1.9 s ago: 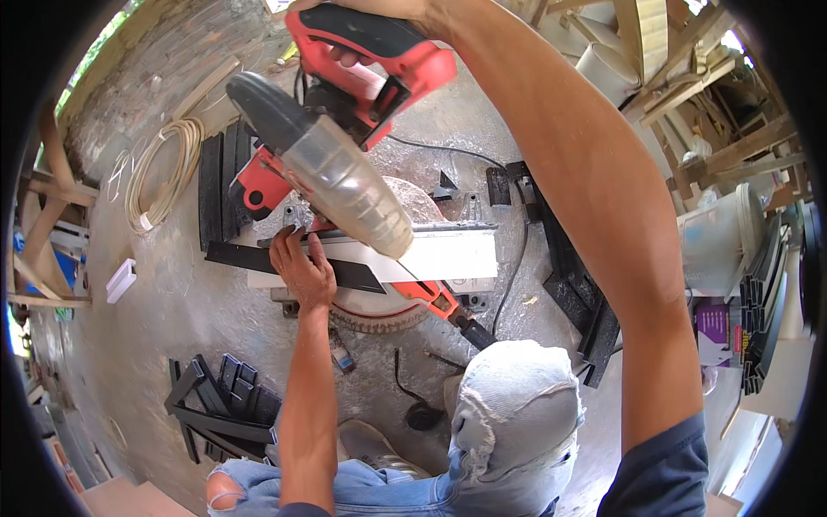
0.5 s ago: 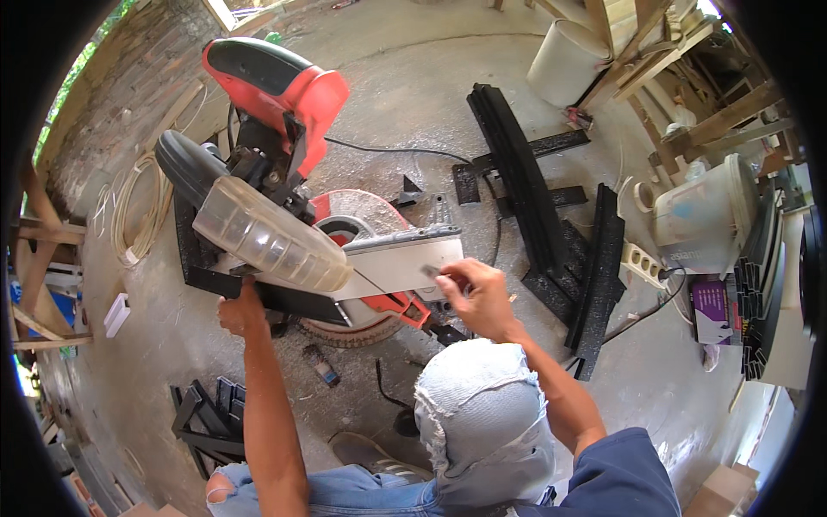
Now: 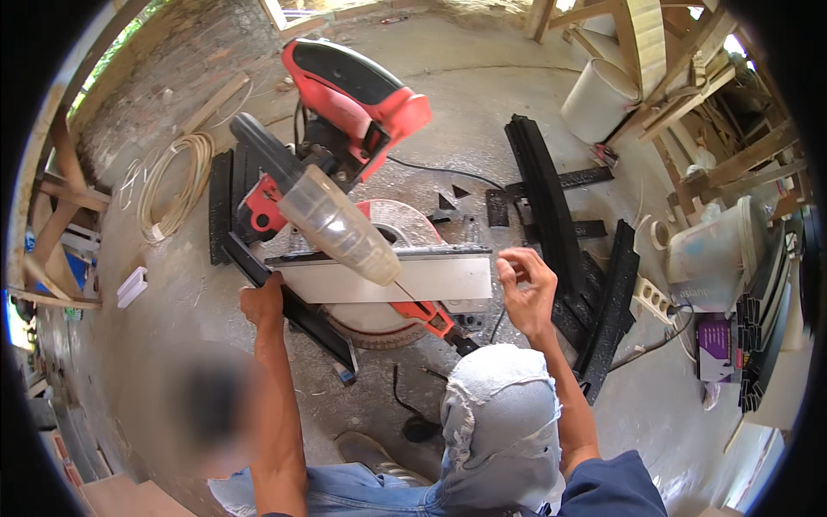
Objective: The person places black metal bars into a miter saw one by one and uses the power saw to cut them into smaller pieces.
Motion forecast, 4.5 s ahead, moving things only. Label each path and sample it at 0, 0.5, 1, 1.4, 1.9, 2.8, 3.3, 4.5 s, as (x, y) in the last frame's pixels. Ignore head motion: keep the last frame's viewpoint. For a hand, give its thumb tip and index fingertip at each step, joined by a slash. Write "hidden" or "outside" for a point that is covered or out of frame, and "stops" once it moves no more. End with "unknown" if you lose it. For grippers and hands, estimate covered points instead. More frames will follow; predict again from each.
black metal bar with mitered end: (289, 306) (196, 313) (227, 354) (266, 363) (581, 263) (572, 199) (578, 205) (578, 205)
black metal bar: (609, 292) (609, 292) (609, 292) (609, 292) (609, 292) (609, 292) (607, 291) (670, 294)
left hand: (277, 277)/(257, 292) (181, 302)/(180, 297) (278, 370)/(247, 336) (322, 379)/(283, 344) (352, 411)/(334, 366) (362, 401)/(340, 359) (363, 409)/(349, 365) (339, 419)/(323, 378)
right hand: (502, 262)/(502, 257) (368, 344)/(359, 314) (310, 380)/(286, 315) (345, 388)/(325, 361) (566, 319)/(561, 297) (557, 221)/(579, 206) (609, 264)/(620, 264) (634, 314)/(644, 287)

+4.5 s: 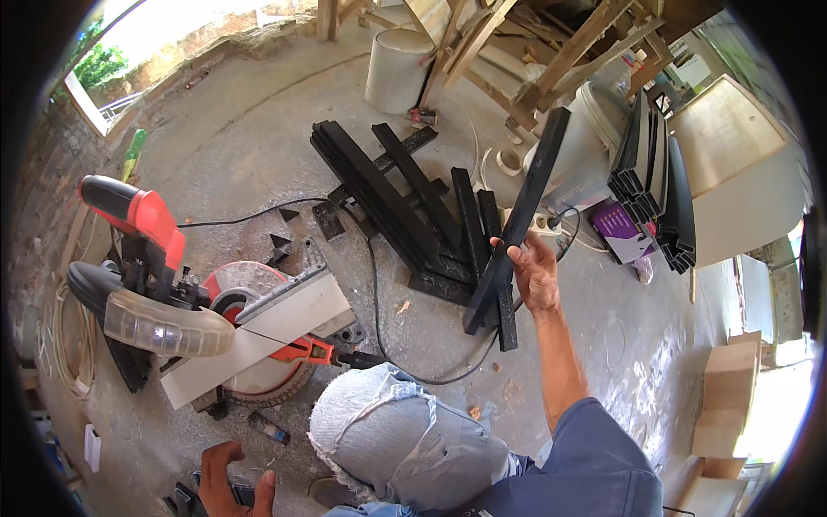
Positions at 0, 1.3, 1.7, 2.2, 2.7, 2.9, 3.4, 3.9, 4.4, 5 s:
black metal bar: (521, 220) (246, 348) (240, 432) (198, 468) (184, 495) (183, 495) (186, 407) (201, 372) (203, 368) (204, 365)
left hand: (269, 475)/(238, 445) (272, 465)/(237, 438) (274, 427)/(268, 414) (149, 483)/(153, 475) (122, 515)/(125, 502) (123, 516)/(127, 504) (136, 427)/(142, 420) (162, 400)/(174, 402) (170, 394)/(179, 406) (175, 390)/(182, 403)
right hand: (507, 252)/(508, 221) (438, 339)/(421, 277) (338, 406)/(305, 382) (278, 431)/(262, 412) (242, 427)/(225, 406) (232, 421)/(213, 394) (272, 384)/(265, 349) (270, 351)/(273, 339) (268, 347)/(271, 336) (273, 344)/(275, 334)

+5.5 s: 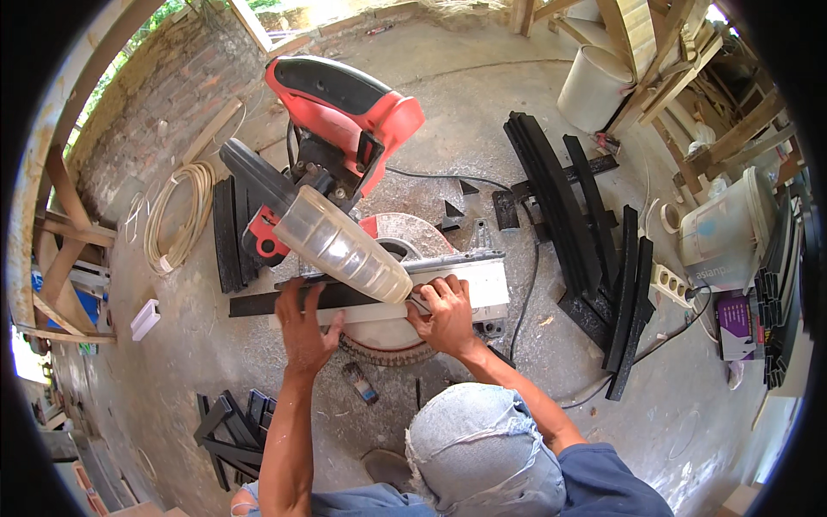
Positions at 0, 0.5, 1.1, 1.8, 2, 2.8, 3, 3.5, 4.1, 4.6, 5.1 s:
red and black miter saw: (329, 207) (329, 207) (329, 207) (329, 207) (329, 207) (329, 207) (329, 207) (329, 207) (338, 196) (363, 233) (363, 230)
left hand: (331, 310)/(299, 282) (363, 314)/(324, 267) (365, 313)/(325, 267) (366, 312)/(329, 268) (366, 313)/(328, 269) (335, 272)/(326, 264) (333, 269)/(328, 266) (334, 262)/(334, 268) (336, 262)/(337, 269) (340, 260)/(340, 262) (343, 257)/(343, 261)
right hand: (410, 307)/(417, 295) (407, 308)/(416, 294) (406, 307)/(414, 295) (407, 306)/(414, 295) (407, 307)/(414, 296) (410, 308)/(417, 296) (455, 291)/(455, 286) outside (269, 55)/(310, 96) (400, 82)/(404, 143) (413, 79)/(401, 117)

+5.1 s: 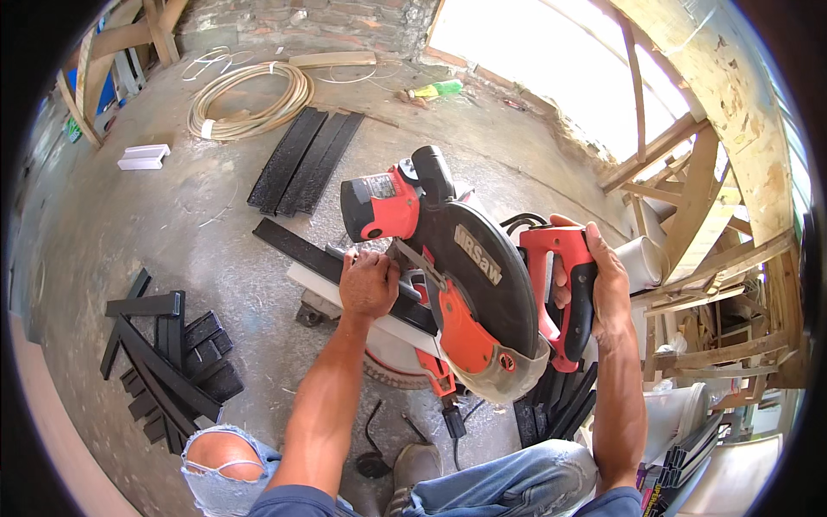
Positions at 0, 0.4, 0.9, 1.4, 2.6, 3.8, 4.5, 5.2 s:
right hand: (595, 221)/(553, 222) (595, 224)/(556, 222) (597, 224)/(557, 224) (599, 229)/(561, 227) (600, 230)/(560, 228) (600, 236)/(558, 232) (602, 241)/(559, 237) (602, 249)/(561, 242)

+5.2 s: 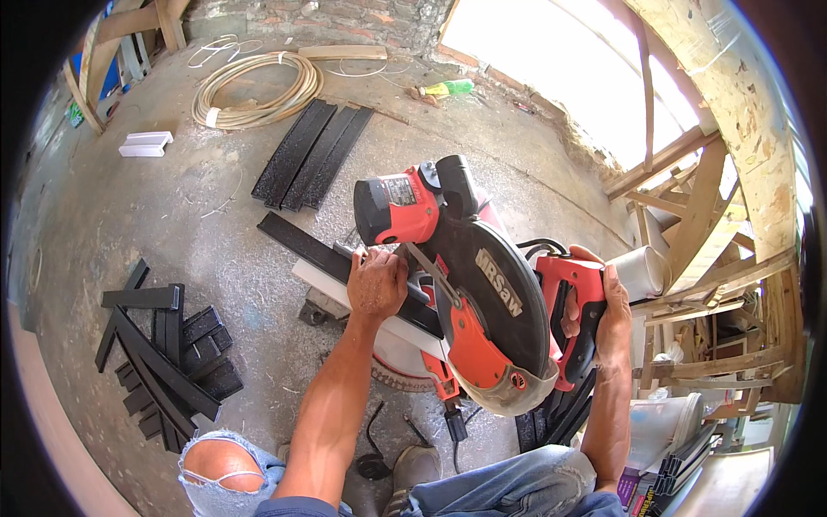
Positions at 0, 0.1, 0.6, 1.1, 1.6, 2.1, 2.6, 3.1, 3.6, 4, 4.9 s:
right hand: (616, 262)/(574, 252) (616, 263)/(574, 253) (617, 266)/(575, 254) (616, 270)/(574, 257) (616, 271)/(574, 259) (617, 274)/(574, 260) (615, 278)/(574, 262) (615, 279)/(575, 263) (614, 284)/(573, 266) stops

